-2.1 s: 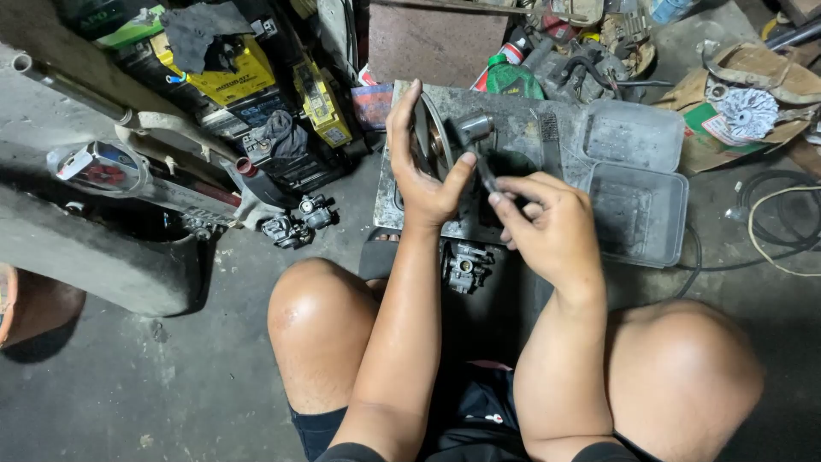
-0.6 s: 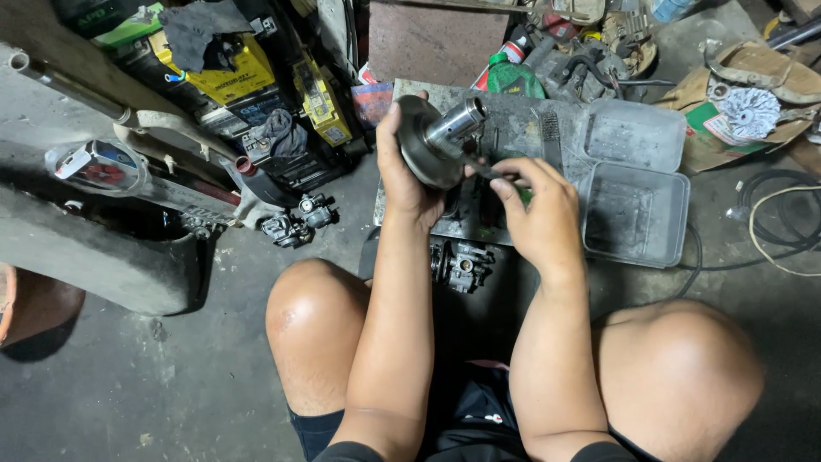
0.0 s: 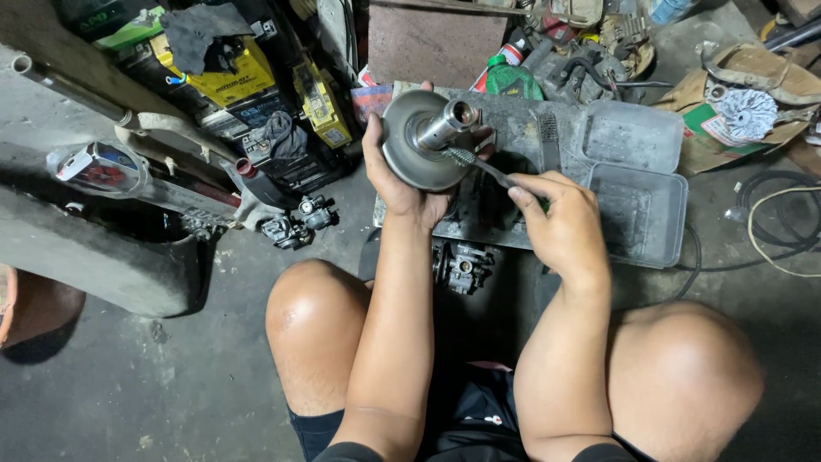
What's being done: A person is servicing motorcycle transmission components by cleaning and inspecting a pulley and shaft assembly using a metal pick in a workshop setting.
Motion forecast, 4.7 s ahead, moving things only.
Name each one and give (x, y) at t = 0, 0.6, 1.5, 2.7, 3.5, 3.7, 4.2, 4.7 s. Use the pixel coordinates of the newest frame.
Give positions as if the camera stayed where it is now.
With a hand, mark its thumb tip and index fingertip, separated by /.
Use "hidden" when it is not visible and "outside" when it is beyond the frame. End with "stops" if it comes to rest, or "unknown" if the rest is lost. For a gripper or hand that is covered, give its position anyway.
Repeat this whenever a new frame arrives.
steel pulley with hollow shaft: (428, 137) (427, 138) (451, 152) (465, 159) (463, 158) (462, 159) (437, 140) (416, 140)
small wire brush: (498, 176) (510, 173) (519, 157) (518, 167) (513, 162) (512, 168) (523, 159) (485, 188)
left hand: (373, 118)/(430, 84) (367, 122)/(423, 81) (395, 128)/(466, 90) (420, 127)/(482, 97) (414, 124)/(472, 93) (416, 128)/(476, 96) (390, 119)/(429, 82) (355, 120)/(395, 95)
right hand: (518, 194)/(513, 180) (526, 191)/(520, 175) (534, 186)/(537, 170) (529, 187)/(518, 175) (529, 183)/(518, 170) (526, 184)/(515, 172) (534, 176)/(535, 168) (487, 194)/(490, 185)

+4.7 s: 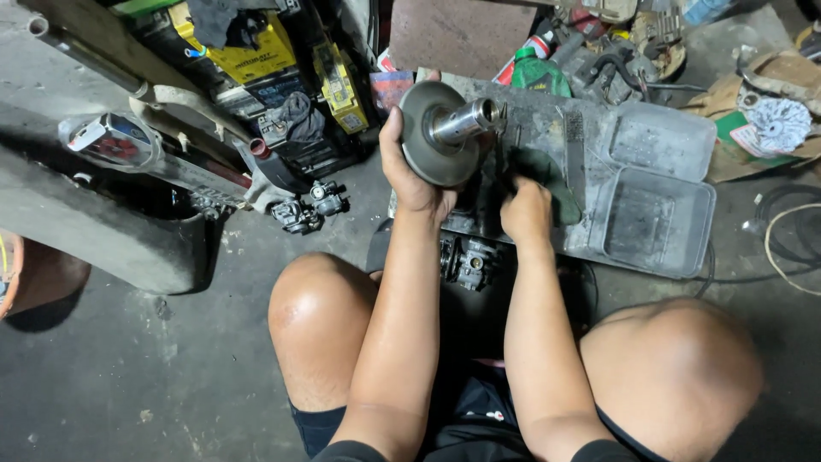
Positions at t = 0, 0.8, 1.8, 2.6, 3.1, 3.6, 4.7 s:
steel pulley with hollow shaft: (445, 132) (430, 129) (431, 129) (444, 131) (450, 135) (476, 151) (499, 174)
small wire brush: (505, 185) (523, 153) (507, 170) (506, 187) (528, 169) (539, 161) (534, 163)
left hand: (384, 107)/(426, 83) (371, 108)/(417, 92) (371, 117)/(414, 95) (386, 124)/(438, 72) (390, 118)/(450, 77) (431, 118)/(486, 90) (479, 134)/(515, 115)
right hand: (507, 191)/(510, 182) (532, 165)/(531, 156) (523, 184)/(515, 176) (525, 204)/(516, 187) (541, 185)/(531, 175) (557, 184)/(548, 172) (561, 187)/(541, 171)

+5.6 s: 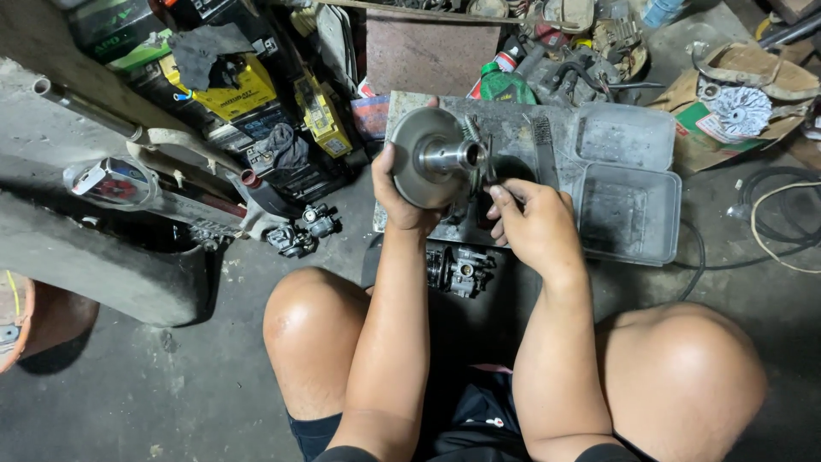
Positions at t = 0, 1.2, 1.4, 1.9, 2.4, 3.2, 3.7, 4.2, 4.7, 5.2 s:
steel pulley with hollow shaft: (436, 158) (428, 156) (413, 150) (387, 144) (391, 142) (397, 143) (401, 146) (425, 153) (432, 157) (438, 159)
small wire brush: (490, 171) (481, 156) (482, 158) (458, 180) (450, 188) (465, 178) (478, 177) (501, 162) (495, 171) (492, 157)
left hand: (379, 143)/(416, 108) (367, 149)/(425, 90) (351, 147)/(400, 91) (321, 146)/(368, 90) (330, 142)/(372, 96) (340, 137)/(381, 93) (345, 140)/(391, 95) (368, 137)/(415, 102) (378, 138)/(436, 99) (386, 141)/(429, 104)
right hand: (499, 193)/(489, 213) (501, 183)/(484, 187) (496, 181)/(485, 189) (477, 194)/(471, 191) (472, 201)/(465, 197) (482, 197)/(474, 192) (493, 193)/(485, 189) (512, 179)/(503, 178) (508, 189)/(503, 186) (509, 179)/(495, 182)

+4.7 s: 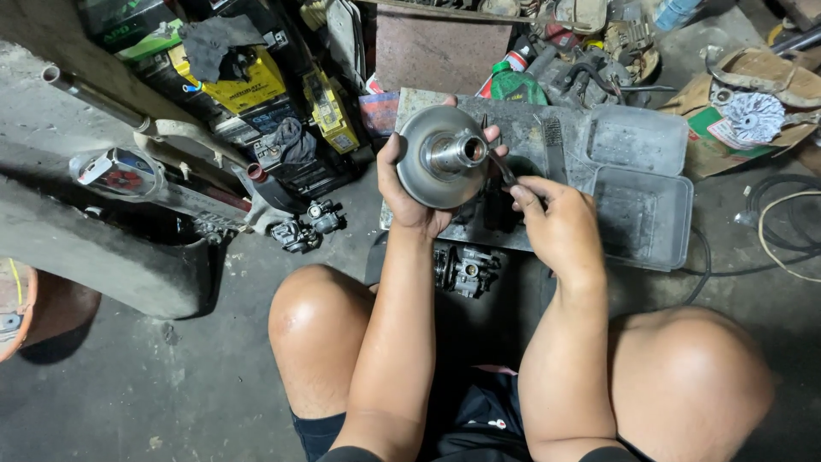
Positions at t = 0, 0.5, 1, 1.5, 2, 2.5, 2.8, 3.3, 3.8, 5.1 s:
steel pulley with hollow shaft: (444, 157) (449, 158) (443, 156) (441, 154) (435, 151) (413, 143) (405, 142) (405, 143) (420, 147) (449, 160)
small wire brush: (505, 172) (504, 158) (499, 150) (496, 163) (480, 164) (476, 168) (471, 175) (478, 179) (495, 178) (504, 166)
left hand: (390, 135)/(449, 98) (398, 139)/(441, 103) (391, 129)/(437, 106) (398, 122)/(441, 110) (384, 131)/(419, 101) (357, 137)/(391, 93) (350, 136)/(392, 91) (349, 138)/(394, 98) (359, 131)/(412, 98) (409, 122)/(452, 108)
right hand: (519, 190)/(513, 187) (521, 180)/(505, 182) (515, 175)/(500, 173) (509, 185)/(495, 195) (490, 183)/(477, 193) (484, 188)/(477, 189) (483, 191)/(474, 192) (497, 197)/(489, 191) (506, 194)/(499, 189) (517, 188)/(508, 199)

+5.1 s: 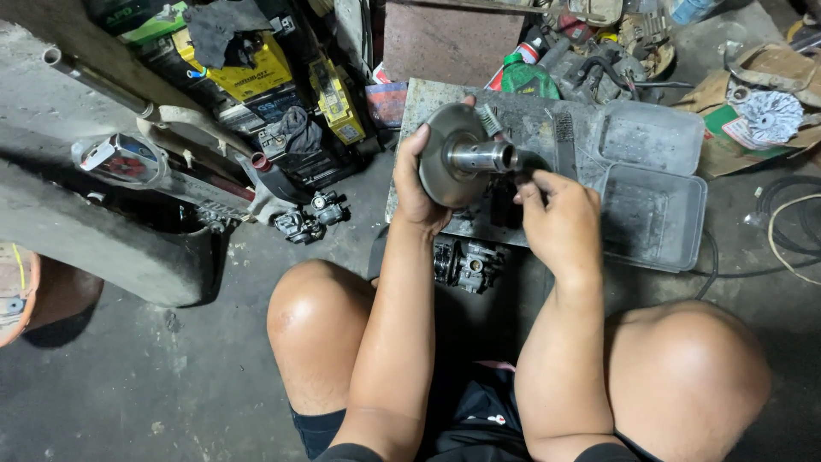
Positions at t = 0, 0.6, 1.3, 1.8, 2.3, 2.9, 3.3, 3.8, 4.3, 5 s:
steel pulley with hollow shaft: (460, 157) (456, 153) (449, 148) (437, 143) (426, 139) (418, 139) (425, 142) (431, 144) (438, 146) (457, 152)
small wire brush: (516, 163) (498, 166) (485, 165) (497, 160) (496, 161) (478, 189) (485, 183) (511, 167) (506, 181) (543, 143)
left hand: (421, 116)/(465, 102) (418, 118)/(457, 109) (400, 114)/(448, 108) (375, 120)/(423, 100) (375, 129)/(418, 86) (369, 132)/(408, 95) (375, 132)/(417, 92) (374, 132)/(415, 99) (382, 129)/(432, 101) (405, 131)/(447, 109)
right hand: (528, 186)/(518, 197) (510, 187)/(501, 204) (490, 187)/(483, 190) (502, 179)/(493, 177) (502, 185)/(503, 176) (494, 209)/(486, 198) (498, 203)/(491, 194) (519, 184)/(515, 178) (514, 194)/(508, 193) (543, 164)/(542, 168)

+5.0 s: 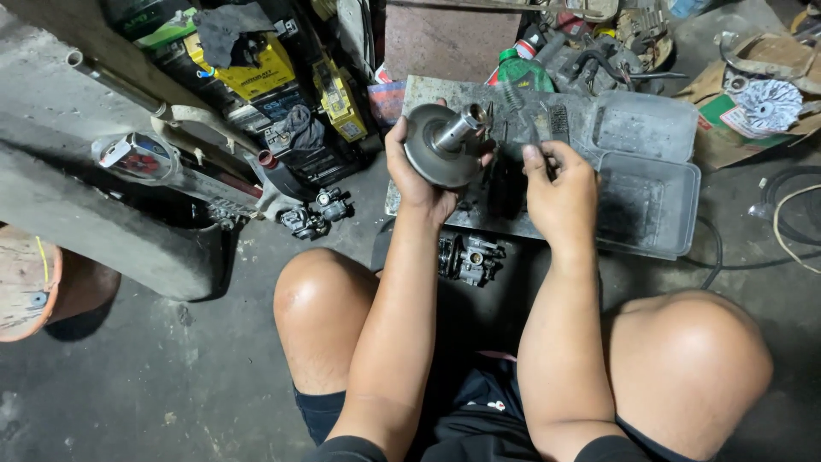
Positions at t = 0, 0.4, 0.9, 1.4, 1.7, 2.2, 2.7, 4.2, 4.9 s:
steel pulley with hollow shaft: (446, 141) (462, 150) (462, 150) (458, 154) (465, 142) (445, 132) (438, 132) (437, 122) (462, 127)
small wire brush: (530, 131) (539, 126) (518, 128) (519, 127) (532, 117) (518, 136) (496, 180) (479, 162) (513, 152)
left hand: (394, 120)/(437, 100) (436, 121)/(447, 115) (448, 118)/(445, 110) (443, 117)/(445, 113) (458, 124)/(450, 111) (428, 112)/(426, 107) (423, 113)/(425, 108) (447, 126)/(405, 96) (479, 158)/(430, 85)
right hand: (530, 151)/(530, 155) (518, 148)/(520, 135) (503, 155)/(505, 141) (504, 161)/(505, 146) (511, 156)/(513, 144) (520, 156)/(523, 154) (495, 186)/(499, 180) (488, 185)/(490, 181) (522, 180)/(528, 174)

